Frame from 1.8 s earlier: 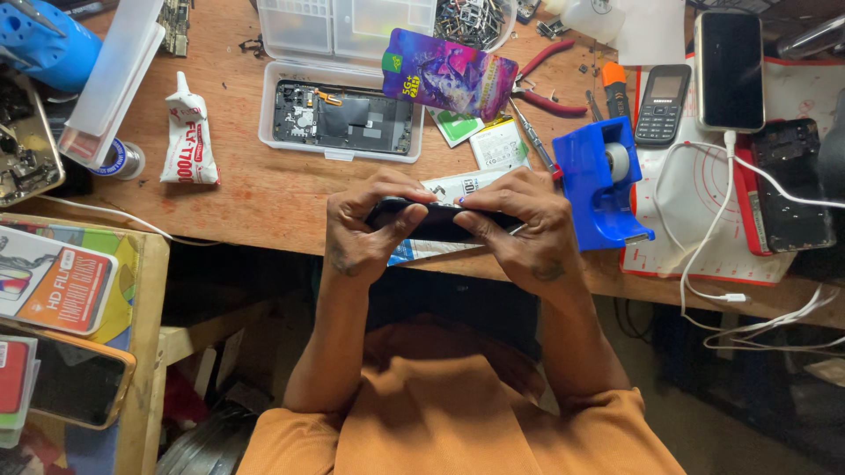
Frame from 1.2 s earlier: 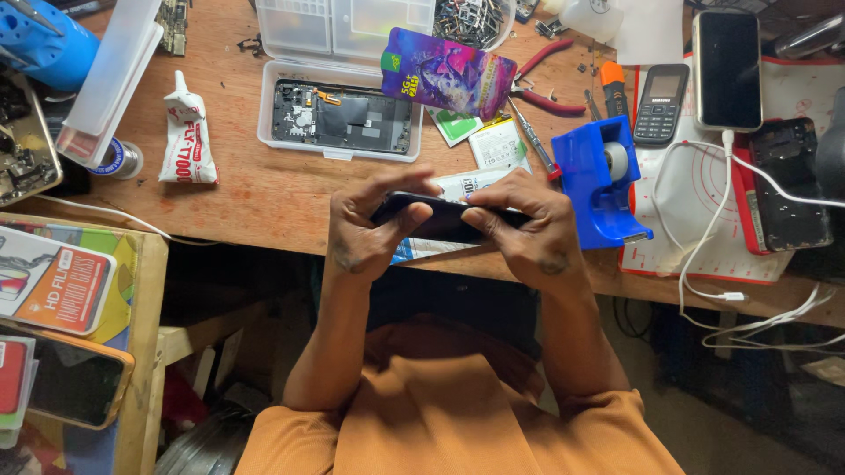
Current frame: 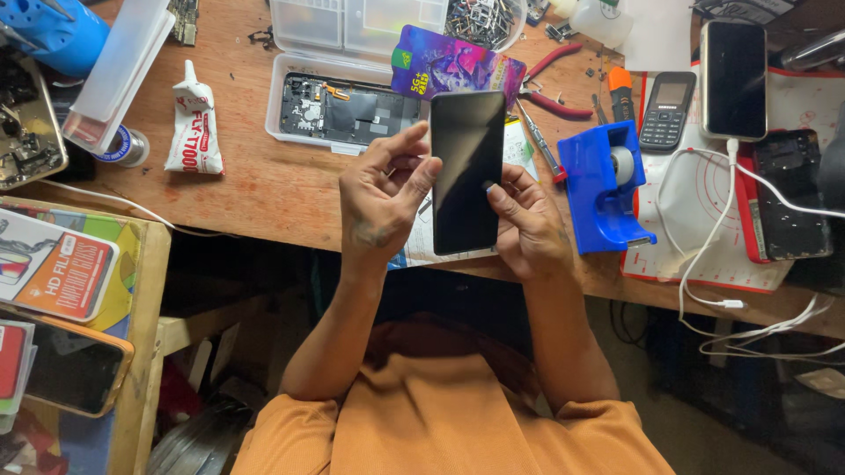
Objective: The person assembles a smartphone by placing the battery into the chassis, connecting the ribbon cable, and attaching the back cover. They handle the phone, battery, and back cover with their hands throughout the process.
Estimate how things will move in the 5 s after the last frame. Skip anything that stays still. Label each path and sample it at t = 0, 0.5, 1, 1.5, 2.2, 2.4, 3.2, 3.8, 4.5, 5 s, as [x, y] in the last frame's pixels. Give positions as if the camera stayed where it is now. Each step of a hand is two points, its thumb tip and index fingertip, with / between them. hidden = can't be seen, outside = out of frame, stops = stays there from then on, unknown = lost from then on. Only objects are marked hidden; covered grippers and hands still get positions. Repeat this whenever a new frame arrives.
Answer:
black smartphone with open back: [466, 172] [480, 167] [490, 158] [499, 155] [496, 147] [503, 138] [502, 137] [433, 151] [436, 182] [454, 207]
left hand: [436, 165]/[424, 129] [456, 202]/[445, 189] [447, 192]/[442, 198] [460, 208]/[455, 203] [467, 199]/[463, 159] [460, 208]/[439, 175] [455, 200]/[426, 154] [439, 188]/[443, 163] [415, 189]/[433, 161] [430, 211]/[454, 184]
right hand: [494, 189]/[494, 169] [502, 184]/[489, 166] [514, 180]/[509, 159] [520, 180]/[516, 158] [504, 185]/[522, 166] [524, 169]/[533, 148] [504, 169]/[526, 150] [443, 221]/[445, 187] [464, 213]/[467, 191] [451, 192]/[447, 173]

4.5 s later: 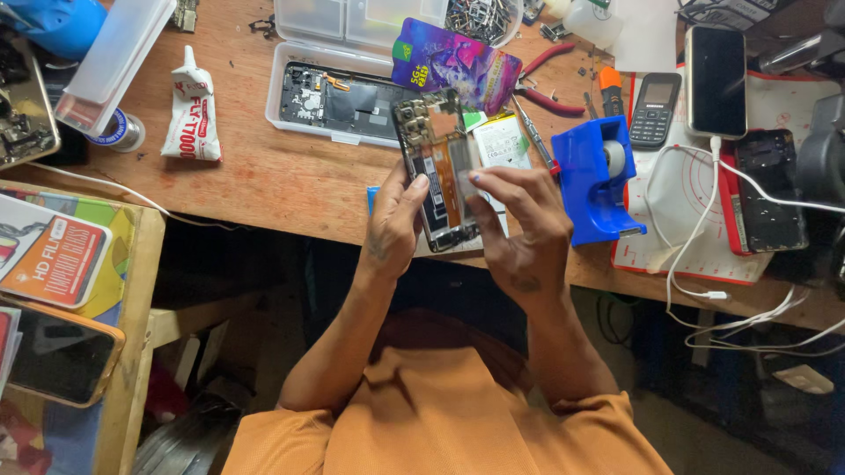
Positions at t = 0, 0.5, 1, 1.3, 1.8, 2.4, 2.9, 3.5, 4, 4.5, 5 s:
black smartphone with open back: [442, 172] [461, 195] [456, 192] [455, 193] [467, 205] [465, 203] [461, 204] [457, 204] [456, 204] [455, 203] [447, 201]
left hand: [422, 178]/[440, 151] [436, 200]/[460, 175] [428, 189]/[456, 175] [453, 209]/[459, 182] [457, 222]/[469, 184] [451, 222]/[466, 187] [451, 217]/[465, 189] [445, 193]/[455, 200] [442, 194]/[451, 196] [439, 192]/[449, 192] [439, 220]/[446, 185]
right hand: [472, 199]/[477, 176] [460, 179]/[458, 160] [469, 196]/[472, 194] [475, 198]/[478, 197] [467, 188]/[467, 180] [465, 185]/[486, 165] [463, 190]/[509, 118] [457, 190]/[485, 133] [455, 190]/[484, 137] [453, 189]/[478, 137] [506, 171]/[523, 128]

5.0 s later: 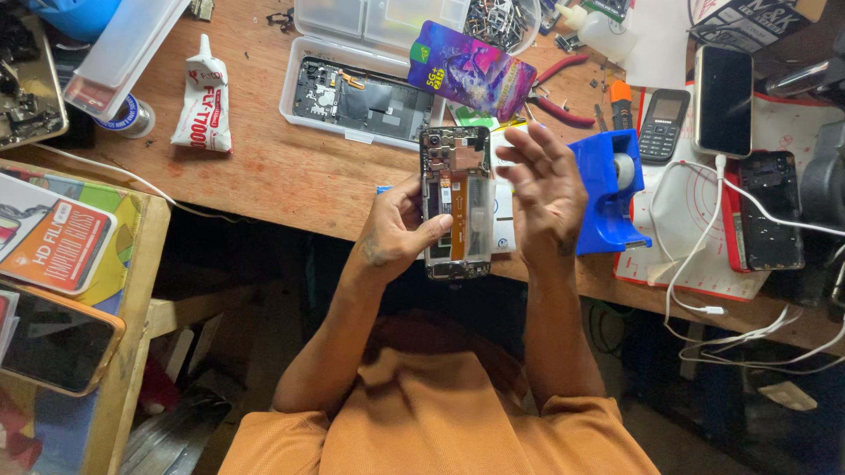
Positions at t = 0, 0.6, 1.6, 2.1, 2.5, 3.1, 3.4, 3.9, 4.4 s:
left hand: [448, 222]/[455, 187] [445, 209]/[451, 178] [442, 226]/[457, 190] [446, 224]/[459, 196] [447, 227]/[462, 197] [450, 222]/[463, 196] [450, 225]/[464, 198] stops
right hand: [517, 177]/[535, 135] [482, 206]/[494, 157] [446, 215]/[473, 154] [444, 206]/[464, 168] [448, 208]/[461, 173] [448, 204]/[460, 170] [447, 205]/[458, 170] stops

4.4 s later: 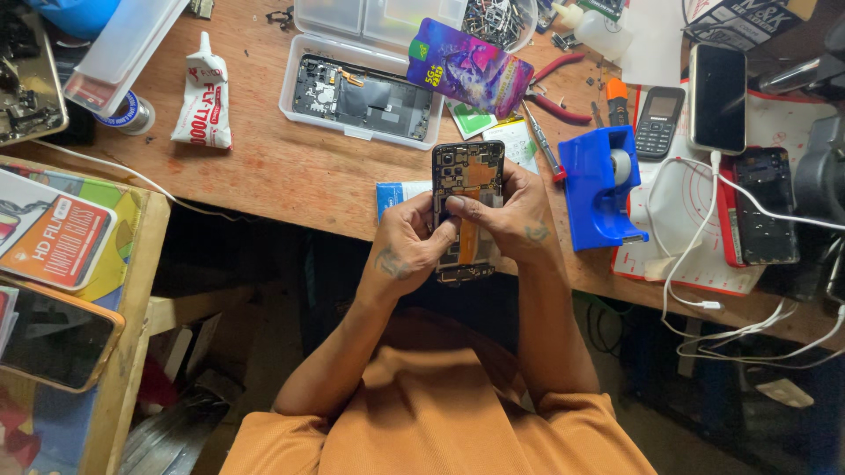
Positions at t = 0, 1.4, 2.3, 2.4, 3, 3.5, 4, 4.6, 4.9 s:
black smartphone with open back: [466, 211] [468, 214] [464, 216] [462, 215] [437, 202] [425, 197] [418, 190] stops
white phone battery with yellow edges: [516, 145] [516, 145] [516, 145] [516, 145] [516, 145] [516, 145] [512, 154] [519, 162] [530, 168]
left hand: [455, 220]/[467, 201] [454, 217]/[466, 207] [453, 216]/[463, 212] [451, 214]/[461, 208] [429, 194]/[438, 193] [415, 189]/[423, 198] [409, 185]/[418, 197] [406, 180]/[416, 187] [412, 179]/[421, 191]
right hand: [451, 203]/[458, 175] [453, 205]/[458, 182] [451, 206]/[456, 180] [449, 204]/[455, 179] [522, 180]/[515, 194] [489, 172]/[524, 149] [494, 177]/[548, 116] [529, 146]/[538, 136] [555, 158]/[562, 142]

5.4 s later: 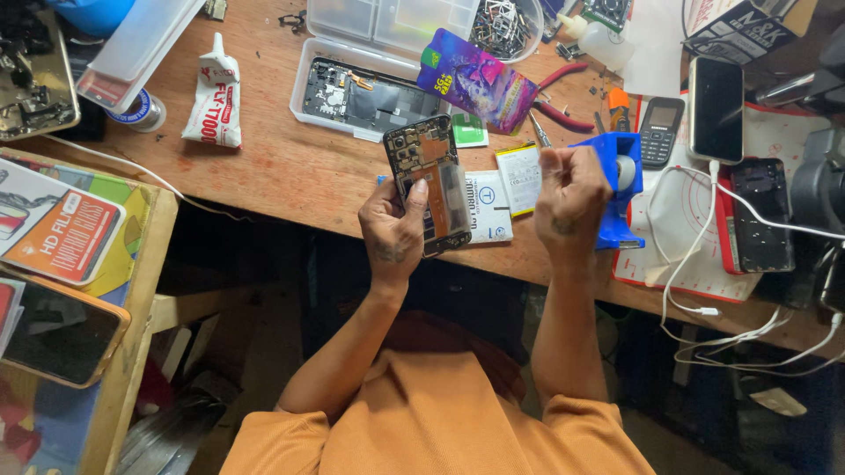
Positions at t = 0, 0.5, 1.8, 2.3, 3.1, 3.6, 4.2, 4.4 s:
black smartphone with open back: [428, 186] [429, 182] [436, 184] [442, 190] [464, 191] stops
left hand: [421, 182]/[429, 192] [425, 178]/[432, 188] [429, 184]/[436, 179] [433, 185]/[445, 180] [436, 194]/[447, 164] [444, 190]/[444, 182] [472, 199]/[434, 183] [458, 189]/[427, 193]
right hand: [546, 150]/[551, 165] [459, 187]/[470, 183] [451, 205]/[473, 161] [446, 196]/[456, 178] [467, 194]/[477, 173] [468, 197]/[477, 177] [468, 197]/[481, 181] [473, 191]/[488, 179]

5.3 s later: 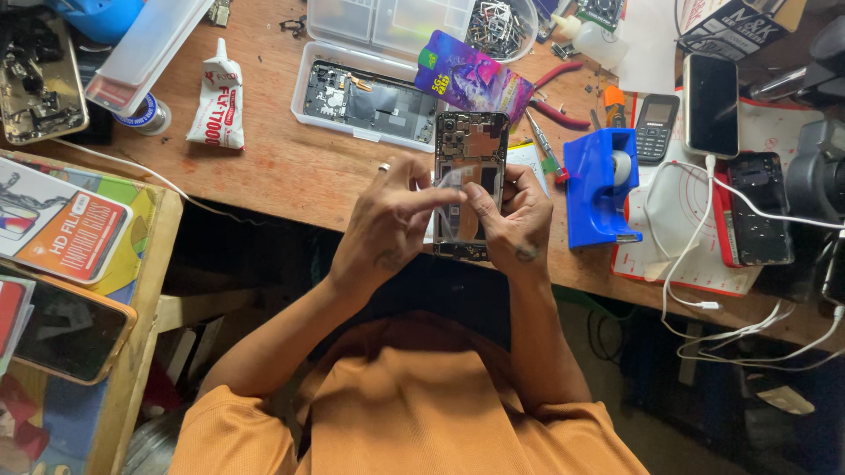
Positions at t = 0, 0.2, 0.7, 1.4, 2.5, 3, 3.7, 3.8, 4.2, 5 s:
black smartphone with open back: [467, 185] [470, 184] [465, 184] [459, 187] [454, 191] [439, 188] [426, 182] stops
white phone battery with yellow edges: [526, 164] [526, 164] [526, 164] [526, 164] [526, 164] [526, 164] [526, 164] [512, 167] [515, 177] [509, 179]
left hand: [431, 210]/[459, 193] [422, 229]/[450, 214] [441, 223]/[437, 215] [425, 223]/[447, 186] [439, 192]/[442, 189] [427, 188]/[436, 175] [411, 182]/[422, 173] [412, 183]/[424, 176] stops
right hand: [471, 186]/[483, 170] [473, 185]/[484, 170] [467, 186]/[477, 170] [463, 189]/[474, 173] [458, 196]/[468, 178] [467, 197]/[474, 171] [503, 192]/[536, 158] [506, 195]/[542, 152] [526, 174]/[541, 160] [534, 173]/[545, 177]

